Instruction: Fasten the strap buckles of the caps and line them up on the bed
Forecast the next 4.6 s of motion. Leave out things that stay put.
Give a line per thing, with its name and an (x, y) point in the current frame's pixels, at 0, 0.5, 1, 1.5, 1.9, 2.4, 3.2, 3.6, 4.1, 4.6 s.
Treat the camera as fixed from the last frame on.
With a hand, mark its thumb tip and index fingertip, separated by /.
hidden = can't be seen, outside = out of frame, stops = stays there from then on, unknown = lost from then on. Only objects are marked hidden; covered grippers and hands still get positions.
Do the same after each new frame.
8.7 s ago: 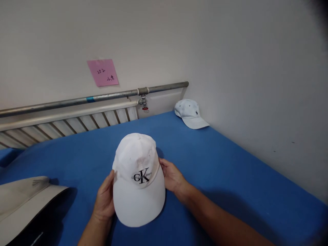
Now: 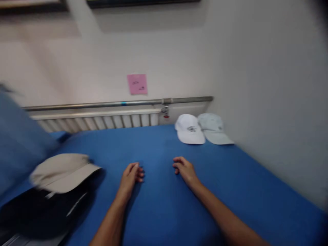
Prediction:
beige baseball cap: (64, 172) (54, 176) (106, 140) (150, 179) (145, 190) (144, 187) (148, 183) (145, 183) (142, 181) (142, 180)
left hand: (138, 164)/(138, 165) (84, 170)/(91, 170) (112, 167)/(109, 168) (120, 169)/(116, 172) (128, 164)/(127, 158) (126, 163)/(126, 156) (135, 188)/(136, 184) (133, 185)/(133, 187) (132, 178)/(132, 181) (134, 179)/(133, 183)
right hand: (174, 164)/(172, 160) (161, 170)/(158, 168) (162, 169)/(159, 166) (172, 159)/(166, 157) (168, 182)/(158, 176) (169, 182)/(165, 185) (174, 176)/(169, 176) (171, 179)/(162, 179) (162, 216)/(155, 218) (153, 210)/(150, 212)

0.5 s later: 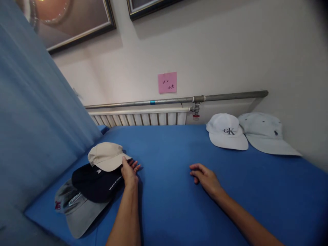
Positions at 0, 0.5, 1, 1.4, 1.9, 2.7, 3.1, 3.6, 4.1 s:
beige baseball cap: (108, 156) (144, 133) (187, 174) (181, 183) (181, 180) (186, 176) (184, 176) (181, 173) (179, 173)
left hand: (124, 157)/(129, 158) (146, 158)/(143, 159) (153, 161)/(150, 163) (160, 158)/(158, 152) (158, 156)/(158, 150) (168, 181)/(169, 177) (166, 177)/(166, 179) (165, 171)/(164, 174) (166, 173)/(165, 176)
right hand: (193, 170)/(189, 168) (194, 170)/(191, 166) (208, 161)/(200, 158) (203, 184)/(191, 175) (204, 184)/(200, 185) (211, 179)/(204, 178) (207, 181)/(197, 179) (199, 214)/(191, 212) (188, 206)/(184, 207)

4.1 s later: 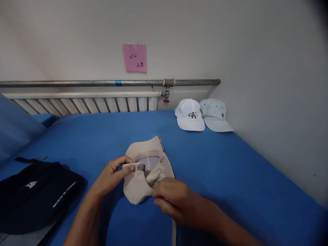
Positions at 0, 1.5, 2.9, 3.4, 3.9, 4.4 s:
beige baseball cap: (147, 169) (139, 172) (141, 166) stops
left hand: (135, 166)/(133, 169) (133, 175)/(132, 173) (132, 166)/(131, 165) stops
right hand: (157, 199)/(154, 200) (153, 179)/(145, 179) (140, 166)/(141, 168) (139, 167)/(139, 168) (138, 166)/(140, 166) (141, 171)/(139, 166)

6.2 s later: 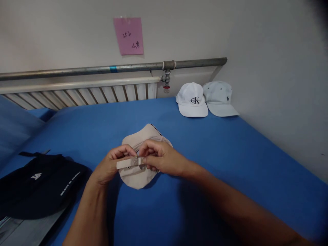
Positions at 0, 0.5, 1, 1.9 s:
left hand: (135, 157)/(134, 156) (136, 161)/(131, 155) (129, 154)/(128, 155) (131, 173)/(123, 178)
right hand: (143, 161)/(142, 157) (138, 170)/(134, 161) (138, 166)/(133, 163) (138, 172)/(136, 168)

